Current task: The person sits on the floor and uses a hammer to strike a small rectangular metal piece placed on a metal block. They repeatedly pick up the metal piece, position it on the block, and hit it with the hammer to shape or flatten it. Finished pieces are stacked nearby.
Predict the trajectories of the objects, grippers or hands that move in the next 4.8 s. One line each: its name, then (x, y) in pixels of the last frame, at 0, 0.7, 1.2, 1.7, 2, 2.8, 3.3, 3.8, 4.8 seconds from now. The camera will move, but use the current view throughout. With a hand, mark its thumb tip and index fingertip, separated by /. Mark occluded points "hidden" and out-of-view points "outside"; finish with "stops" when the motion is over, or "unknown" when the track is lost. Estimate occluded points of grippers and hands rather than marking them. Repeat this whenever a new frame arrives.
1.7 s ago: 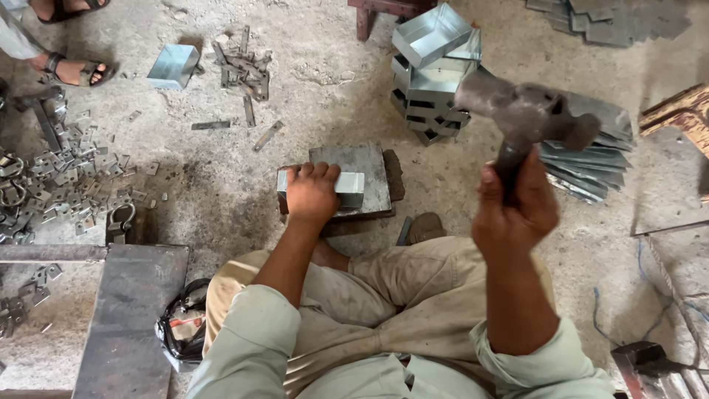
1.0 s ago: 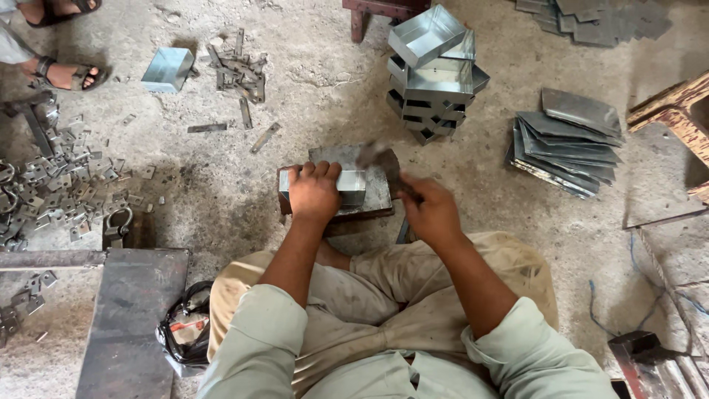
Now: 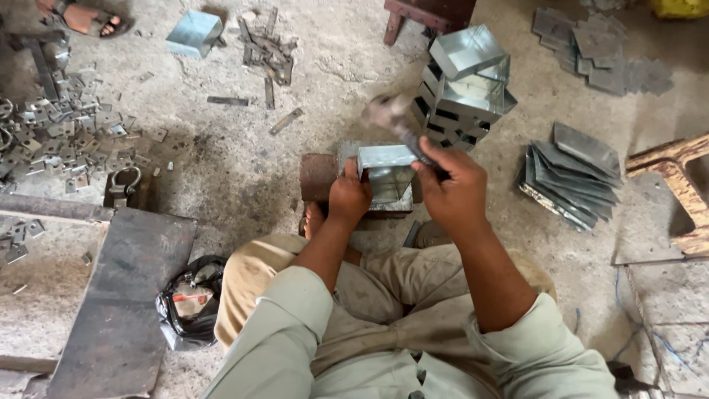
ball-peen hammer: (410, 139) (461, 150) (448, 175) (557, 154) (438, 179) (429, 177) (420, 193) (410, 176) (424, 200)
galvanized sheet-metal box: (385, 172) (386, 177) (379, 175) (354, 176) (352, 174) (352, 176) (355, 182) stops
left hand: (366, 178)/(357, 168) (364, 174)/(357, 166) (362, 171)/(360, 162) (360, 170)/(368, 164) (358, 171)/(368, 164) (356, 173)/(367, 167) (362, 176)/(358, 153) (367, 182)/(358, 153) (367, 178)/(351, 154)
right hand: (414, 168)/(419, 145) (458, 176)/(473, 158) (459, 195)/(470, 176) (530, 183)/(559, 168) (441, 190)/(448, 171) (431, 191)/(439, 171) (422, 206)/(427, 189) (414, 188)/(418, 173) (427, 216)/(433, 200)

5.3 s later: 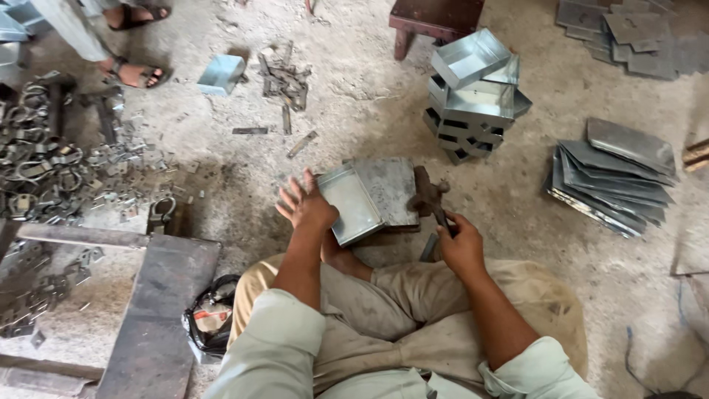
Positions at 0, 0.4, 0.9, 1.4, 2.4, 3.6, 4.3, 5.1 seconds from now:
ball-peen hammer: (436, 213) (438, 212) (439, 216) (498, 175) (427, 193) (427, 201) (466, 185) (419, 183)
galvanized sheet-metal box: (346, 206) (340, 204) (344, 192) (354, 200) (354, 198) (365, 200) (371, 173) (343, 157)
left hand: (331, 210)/(307, 168) (324, 210)/(293, 190) (353, 182)/(362, 170) (361, 192)/(366, 185) (363, 195)/(369, 184) (386, 204)/(365, 167) (389, 214)/(343, 150) (369, 205)/(334, 144)
right hand: (438, 226)/(444, 211) (438, 226)/(446, 211) (436, 227)/(446, 211) (474, 196)/(488, 183) (431, 208)/(437, 190) (429, 212)/(435, 196) (467, 205)/(479, 185) (427, 210)/(435, 186)

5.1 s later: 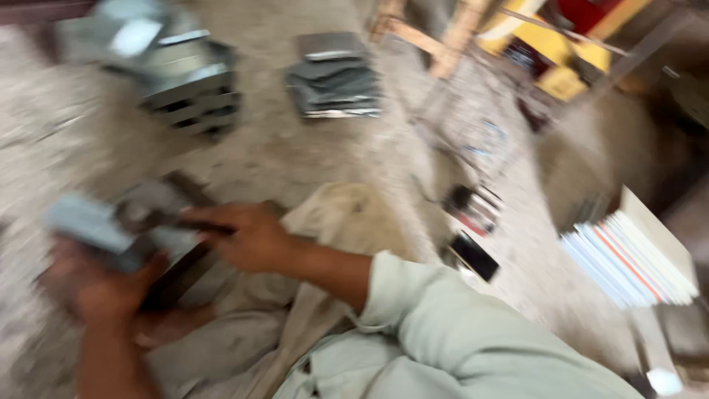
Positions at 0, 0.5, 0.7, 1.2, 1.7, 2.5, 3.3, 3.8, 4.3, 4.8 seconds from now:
ball-peen hammer: (172, 221) (224, 219) (227, 215) (204, 241) (222, 237) (227, 244) (199, 243) (205, 242) (210, 241) (259, 214)
galvanized sheet-metal box: (97, 233) (104, 277) (118, 307) (153, 289) (178, 288) outside stops
galvanized sheet-metal box: (120, 31) (120, 31) (120, 31) (120, 31) (120, 31) (120, 31) (120, 31) (122, 101) (124, 176) (126, 256)
left hand: (165, 261)/(57, 235) (133, 270)/(90, 267) (114, 283)/(133, 294) (125, 286)/(138, 288) (159, 314)/(118, 282) (79, 295)/(53, 297) (164, 116)/(126, 81) unknown
right hand: (205, 238)/(190, 212) (240, 237)/(229, 213) (243, 232)/(229, 212) (222, 254)/(212, 232) (238, 252)/(229, 230) (232, 247)/(230, 220) (204, 260)/(198, 228) unknown

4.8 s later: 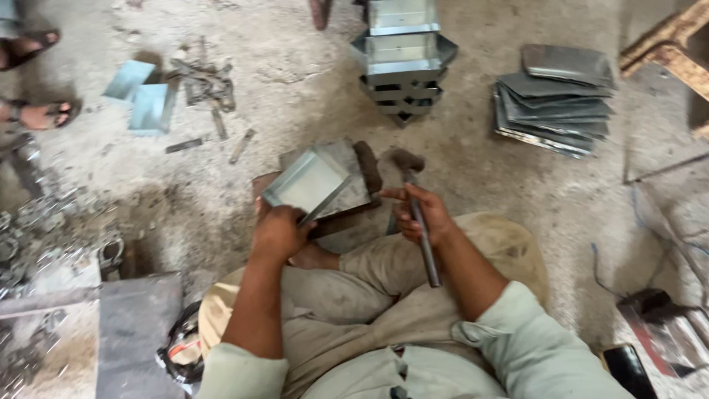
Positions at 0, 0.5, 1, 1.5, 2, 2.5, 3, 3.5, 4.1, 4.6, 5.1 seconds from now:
ball-peen hammer: (414, 199) (408, 196) (426, 151) (368, 165) (398, 162) (284, 162) (298, 176) (407, 178) (391, 184) (381, 192) (421, 162)
galvanized sheet-metal box: (307, 185) (316, 184) (302, 179) (303, 183) (326, 177) (326, 182) (327, 184) (297, 199) (296, 195) (299, 197) (305, 191)
left hand: (311, 224)/(302, 217) (296, 168)/(304, 151) (304, 177)/(312, 164) (303, 179)/(311, 166) (301, 188)/(296, 169) (308, 186)/(300, 175) (310, 190)/(303, 173) (301, 194)/(309, 177) (299, 194)/(307, 174) (301, 188)/(307, 169) (308, 189)/(313, 163)
right hand: (403, 188)/(384, 194) (398, 208)/(401, 204) (406, 176)/(425, 143) (371, 187)/(377, 159) (399, 187)/(405, 153) (302, 182)/(296, 153) (312, 197)/(308, 167) (394, 192)/(411, 165) (387, 203)/(397, 168) (380, 211)/(388, 177) (413, 186)/(430, 157)

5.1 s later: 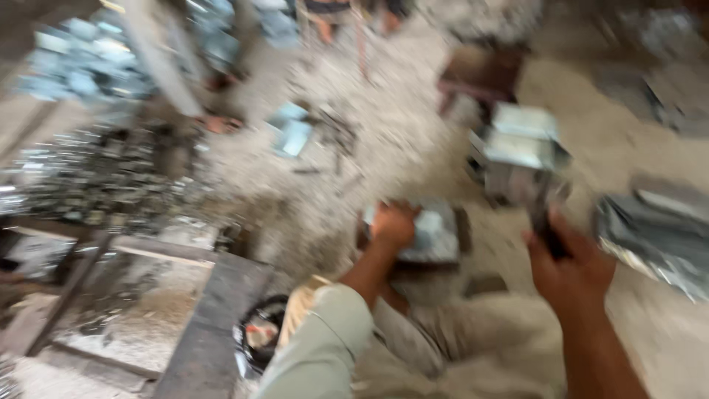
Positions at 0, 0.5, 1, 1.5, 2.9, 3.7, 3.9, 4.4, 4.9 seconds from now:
ball-peen hammer: (541, 216) (468, 226) (468, 237) (469, 241) (474, 239) (498, 255) stops
galvanized sheet-metal box: (405, 226) (400, 228) (399, 222) (404, 231) (418, 213) (409, 255) (402, 264) (398, 231) (411, 232)
left hand: (408, 226)/(418, 206) (408, 225)/(416, 216) (405, 224)/(413, 212) (413, 226)/(402, 203) (432, 250)/(395, 190) (385, 270)/(413, 225) (393, 241)/(367, 202) (413, 218)/(414, 207) (420, 235)/(427, 217)
right hand: (527, 234)/(551, 213) (470, 241)/(477, 219) (469, 252)/(474, 232) (470, 258)/(476, 239) (475, 260)/(482, 239) (493, 263)/(502, 251) stops

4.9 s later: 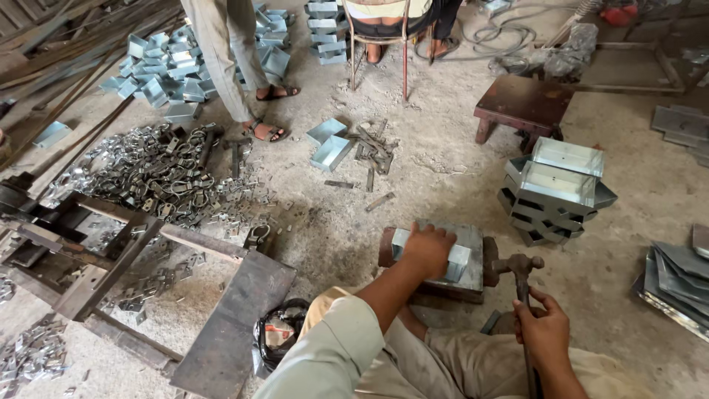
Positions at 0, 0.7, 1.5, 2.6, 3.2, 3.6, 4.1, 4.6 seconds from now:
ball-peen hammer: (522, 290) (520, 262) (544, 250) (444, 239) (460, 229) (514, 261) (524, 272) (495, 277)
galvanized sheet-metal box: (432, 255) (426, 256) (463, 257) (466, 259) (472, 251) (457, 261) (440, 313) (437, 314)
left hand: (441, 259)/(449, 241) (436, 257)/(443, 247) (440, 256)/(439, 241) (443, 259)/(435, 246) (446, 252)/(439, 242) (443, 258)/(434, 250) (430, 288)/(418, 286) (427, 291)/(415, 291)
right hand: (515, 299)/(527, 287) (517, 277)/(533, 264) (538, 270)/(553, 250) (453, 262)/(449, 234) (460, 252)/(467, 233) (509, 283)/(523, 264) (518, 294)/(530, 279) (488, 292)/(496, 278)

